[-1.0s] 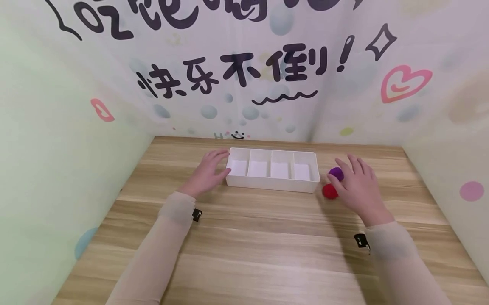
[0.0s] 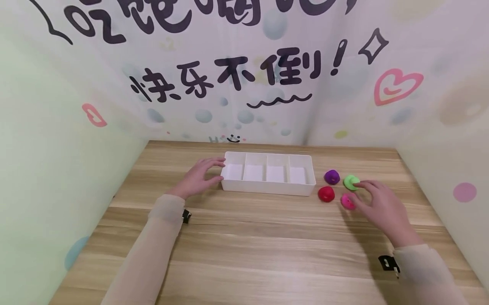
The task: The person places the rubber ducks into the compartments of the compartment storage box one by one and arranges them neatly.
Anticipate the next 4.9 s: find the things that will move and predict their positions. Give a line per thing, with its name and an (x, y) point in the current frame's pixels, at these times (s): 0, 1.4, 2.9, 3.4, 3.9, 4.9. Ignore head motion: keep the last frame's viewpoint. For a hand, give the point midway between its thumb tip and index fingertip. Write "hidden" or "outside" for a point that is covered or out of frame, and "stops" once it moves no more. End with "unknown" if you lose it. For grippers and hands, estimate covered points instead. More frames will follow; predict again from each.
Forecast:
pink rubber duck: (348, 202) (347, 199) (322, 170) (300, 164) (279, 161) (245, 162)
right hand: (349, 191) (344, 200) (321, 171) (301, 165) (278, 162) (242, 164)

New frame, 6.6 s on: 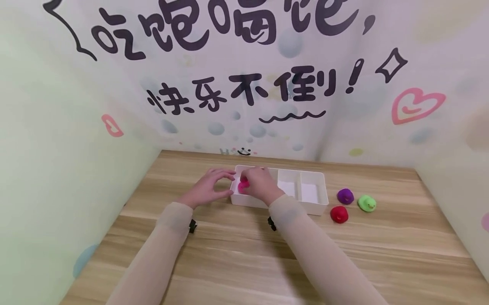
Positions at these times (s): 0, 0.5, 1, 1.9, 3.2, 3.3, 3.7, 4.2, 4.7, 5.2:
red rubber duck: (339, 214) (339, 214) (339, 214) (339, 214) (339, 214) (339, 214) (340, 213) (340, 213) (340, 208) (341, 197)
right hand: (240, 186) (241, 183) (254, 184) (302, 191) (341, 210) (340, 211) (340, 212) (339, 213) (339, 208) (337, 199)

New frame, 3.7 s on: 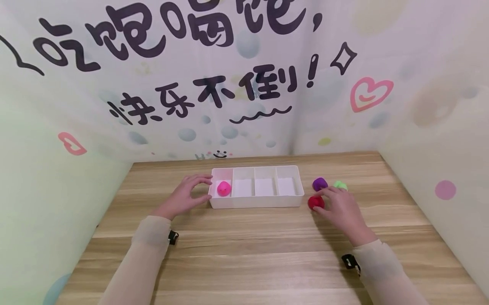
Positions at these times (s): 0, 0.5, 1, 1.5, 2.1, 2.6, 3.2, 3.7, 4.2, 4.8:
red rubber duck: (316, 202) (315, 203) (314, 198) (314, 187) (296, 179) (280, 176) (264, 175) (256, 176) (248, 177) (243, 180)
right hand: (314, 202) (313, 202) (312, 198) (309, 190) (294, 181) (277, 178) (261, 177) (253, 178) (244, 179) (239, 182)

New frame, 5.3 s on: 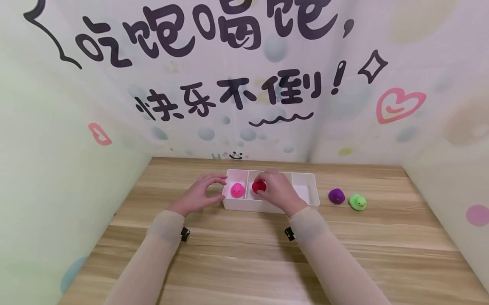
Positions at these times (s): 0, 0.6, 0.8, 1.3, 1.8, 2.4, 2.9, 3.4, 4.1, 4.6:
right hand: (255, 187) (254, 189) (255, 190) (252, 184) (262, 183) (293, 181) (320, 187) (337, 193) (358, 201) (360, 202)

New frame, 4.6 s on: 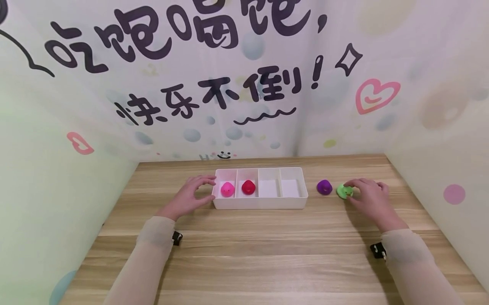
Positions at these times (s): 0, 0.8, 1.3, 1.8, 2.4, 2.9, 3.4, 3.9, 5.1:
green rubber duck: (345, 191) (335, 184) (320, 176) (300, 173) (277, 174) (271, 179) (268, 186) stops
right hand: (345, 192) (333, 184) (319, 178) (299, 174) (276, 177) (269, 181) (266, 186) (267, 189) (295, 176)

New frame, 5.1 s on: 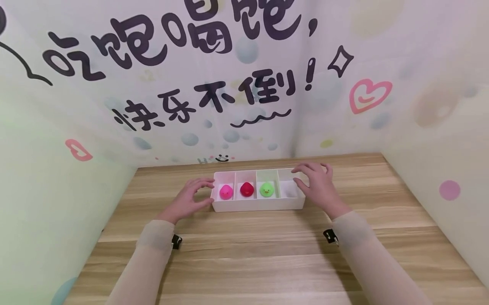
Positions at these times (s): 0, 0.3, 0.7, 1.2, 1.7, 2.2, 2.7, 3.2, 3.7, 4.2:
purple rubber duck: (320, 186) (320, 186) (320, 186) (321, 187) (320, 188) (320, 186) (314, 177) (301, 175) (290, 181) (287, 188)
right hand: (292, 176) (305, 176) (315, 183) (319, 187) (319, 188) (320, 185) (312, 178) (300, 175) (290, 181) (287, 187)

